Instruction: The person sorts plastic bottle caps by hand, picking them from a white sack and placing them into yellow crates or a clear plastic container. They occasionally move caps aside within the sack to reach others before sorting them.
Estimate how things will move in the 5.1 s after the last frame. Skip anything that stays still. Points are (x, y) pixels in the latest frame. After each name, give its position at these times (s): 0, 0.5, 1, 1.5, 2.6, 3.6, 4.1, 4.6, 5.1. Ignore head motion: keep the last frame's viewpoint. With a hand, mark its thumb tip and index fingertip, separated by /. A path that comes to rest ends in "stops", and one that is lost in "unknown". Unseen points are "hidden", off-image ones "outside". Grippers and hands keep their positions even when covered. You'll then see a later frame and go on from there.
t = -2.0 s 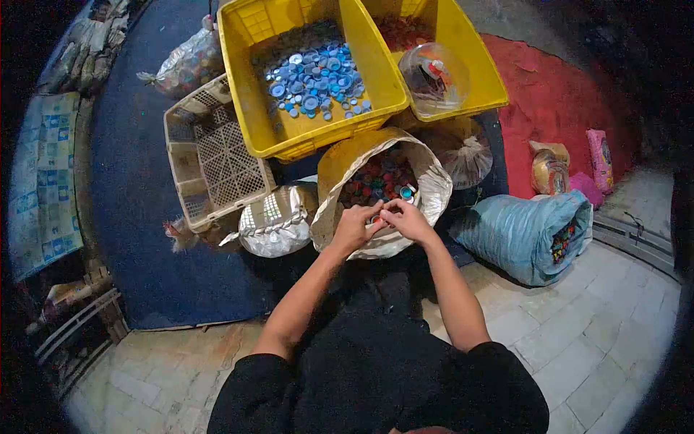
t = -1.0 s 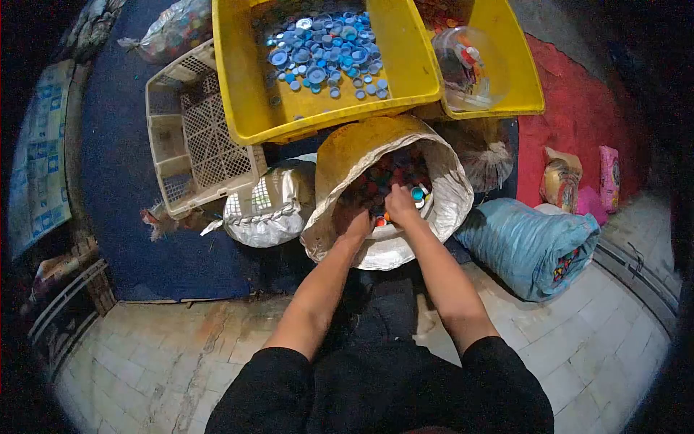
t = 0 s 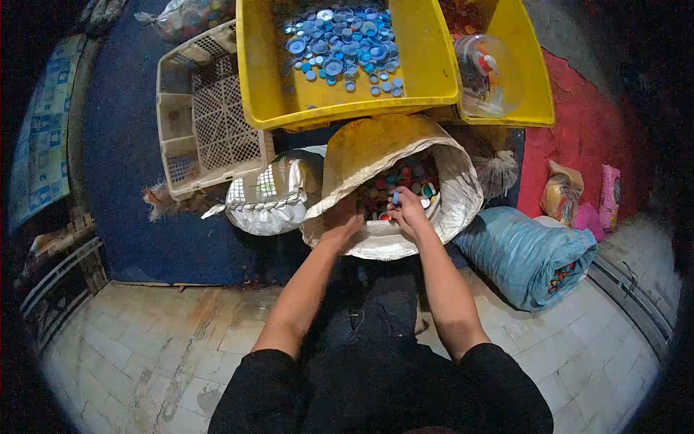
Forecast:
light blue bottle caps: (396, 199) (422, 216) (420, 235) hidden hidden hidden hidden hidden hidden
left hand: (341, 225)/(354, 219) (359, 208)/(359, 211) (368, 211)/(378, 216) (321, 141)/(333, 134) (390, 248)/(386, 232) (387, 226)/(376, 222) (381, 239)/(374, 236) (382, 233)/(378, 227) (388, 228)/(382, 224)
right hand: (399, 193)/(395, 192) (423, 212)/(417, 211) (431, 209)/(414, 213) (479, 170)/(459, 150) (414, 244)/(404, 228) (413, 241)/(413, 231) (405, 215)/(406, 205) (395, 219)/(390, 212) (434, 201)/(434, 193)

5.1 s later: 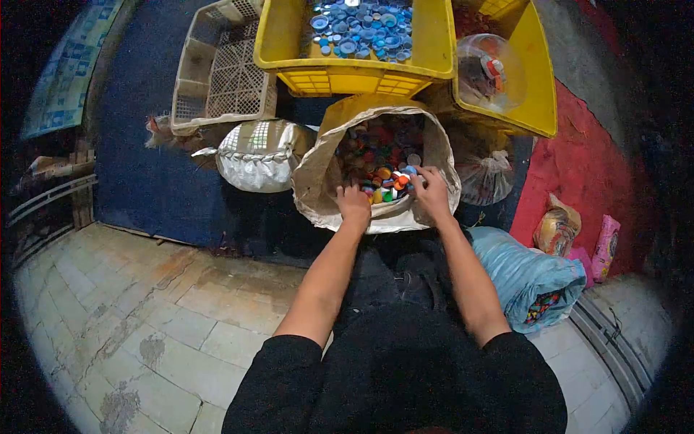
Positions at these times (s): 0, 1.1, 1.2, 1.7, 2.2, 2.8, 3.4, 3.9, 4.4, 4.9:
handful of red bottle caps: hidden hidden hidden hidden hidden hidden hidden (380, 171) (380, 168) (393, 208)
left hand: (365, 200)/(361, 197) (363, 202)/(356, 199) (362, 204)/(356, 201) (362, 207)/(357, 203) (376, 203)/(362, 196) (394, 195)/(398, 200) (325, 125)/(335, 129) (338, 188)/(336, 188) (349, 185)/(343, 181) (364, 180)/(359, 177)
right hand: (415, 176)/(418, 169) (383, 183)/(392, 177) (382, 185)/(391, 179) (389, 194)/(394, 186) (419, 185)/(414, 179) (417, 188)/(408, 190) (435, 132)/(422, 132) (374, 168)/(377, 162) (387, 168)/(389, 166) (404, 207)/(400, 202)

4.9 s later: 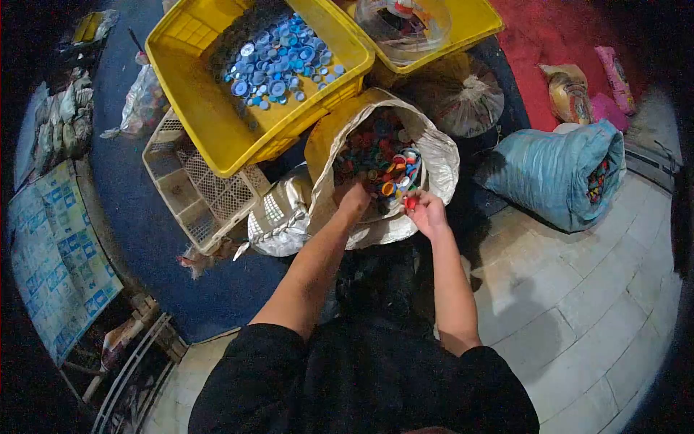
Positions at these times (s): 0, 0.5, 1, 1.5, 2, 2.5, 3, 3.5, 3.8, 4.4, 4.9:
handful of red bottle caps: (411, 202) hidden hidden hidden hidden hidden hidden (399, 192) (425, 177) (467, 50) hidden
orange bottle cap: hidden hidden (346, 215) (352, 228) (344, 237) (344, 238) (352, 225) (363, 208) (381, 205) (408, 32) hidden
left hand: (374, 190)/(369, 189) (362, 188)/(362, 189) (342, 216)/(339, 217) (347, 229)/(343, 230) (343, 237)/(339, 234) (342, 235)/(342, 231) (344, 231)/(344, 226) (355, 205)/(359, 196) (374, 200)/(378, 187) (355, 33)/(390, 37) (356, 159)/(361, 155)
right hand: (419, 194)/(413, 192) (383, 181)/(385, 174) (394, 177)/(395, 177) (386, 178)/(383, 180) (384, 186)/(390, 172) (373, 195)/(375, 192) (378, 191)/(383, 189) (400, 186)/(395, 190) (424, 167)/(416, 170) (493, 17)/(451, 31) (454, 132)/(440, 133)

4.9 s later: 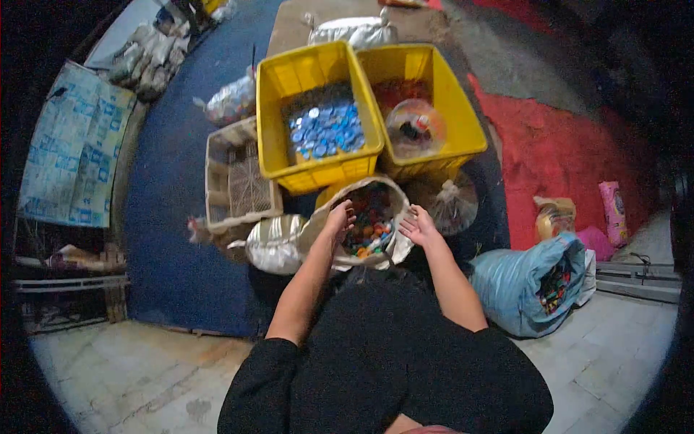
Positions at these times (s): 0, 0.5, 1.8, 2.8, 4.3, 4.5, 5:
bright blue bottle caps: hidden hidden hidden hidden (332, 225) (327, 225) (345, 230)
left hand: (348, 198)/(352, 202) (322, 242)/(326, 243) (327, 222)/(325, 219) (327, 231)/(328, 231) (341, 228)/(333, 228) (338, 230)/(328, 229) (353, 237)/(343, 232)
right hand: (414, 203)/(407, 207) (372, 228)/(376, 223) (351, 222)/(358, 221) (366, 220)/(364, 225) (366, 238)/(364, 237) (357, 229)/(353, 229) (358, 237)/(356, 238)

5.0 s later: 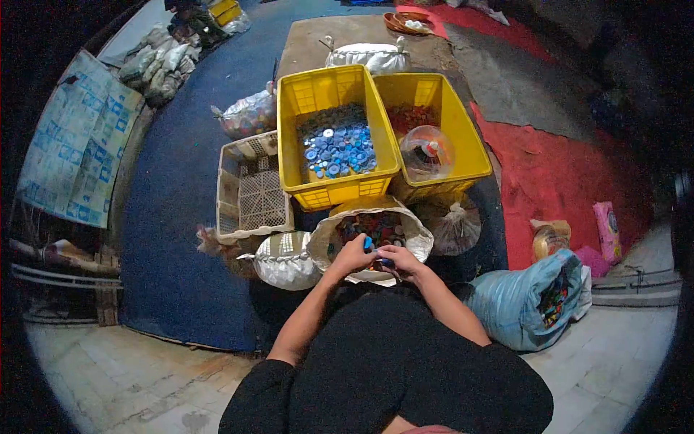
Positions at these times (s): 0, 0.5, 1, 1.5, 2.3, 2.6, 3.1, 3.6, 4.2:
bright blue bottle caps: (368, 244) (348, 194) hidden hidden hidden hidden hidden hidden hidden
blue bottle caps: (386, 261) (377, 189) hidden hidden hidden hidden hidden hidden hidden
left hand: (376, 250)/(365, 246) (343, 186)/(353, 193) (343, 236)/(349, 241) (383, 279)/(375, 261) (378, 281)/(376, 278) (379, 279)/(376, 277) (377, 277)/(376, 277) (359, 253)/(363, 243) (365, 225)/(365, 216)
right hand: (380, 251)/(377, 252) (387, 179)/(376, 182) (399, 237)/(400, 238) (391, 274)/(389, 263) (400, 265)/(400, 259) (404, 257)/(406, 248) (404, 251)/(410, 245) (386, 241)/(394, 237) (377, 226)/(380, 218)

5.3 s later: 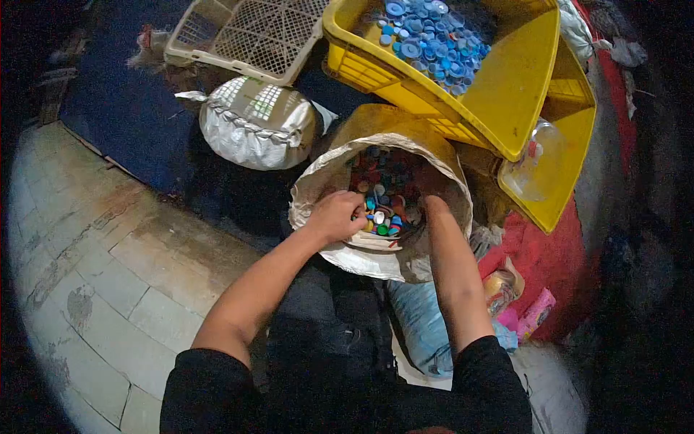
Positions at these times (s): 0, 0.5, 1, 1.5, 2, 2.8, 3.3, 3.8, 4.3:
red bottle caps: hidden (444, 218) (424, 272) (594, 227) hidden hidden hidden hidden hidden
pale blue bottle cap: hidden hidden hidden hidden hidden hidden hidden (389, 230) (368, 249)
left hand: (361, 217)/(357, 210) (377, 221)/(373, 226) (405, 255)/(400, 272) (613, 176)/(581, 176) (427, 208)/(413, 206) (340, 240)/(334, 226) (322, 250)/(321, 233) (317, 246)/(319, 230) (361, 263)/(377, 240)
right hand: (414, 160)/(425, 155) (454, 216)/(439, 219) (415, 267)/(413, 265) (608, 238)/(585, 214) (467, 250)/(461, 239) (385, 229)/(387, 222) (354, 206)/(358, 201) (378, 227)/(377, 226) (374, 253)/(364, 248)

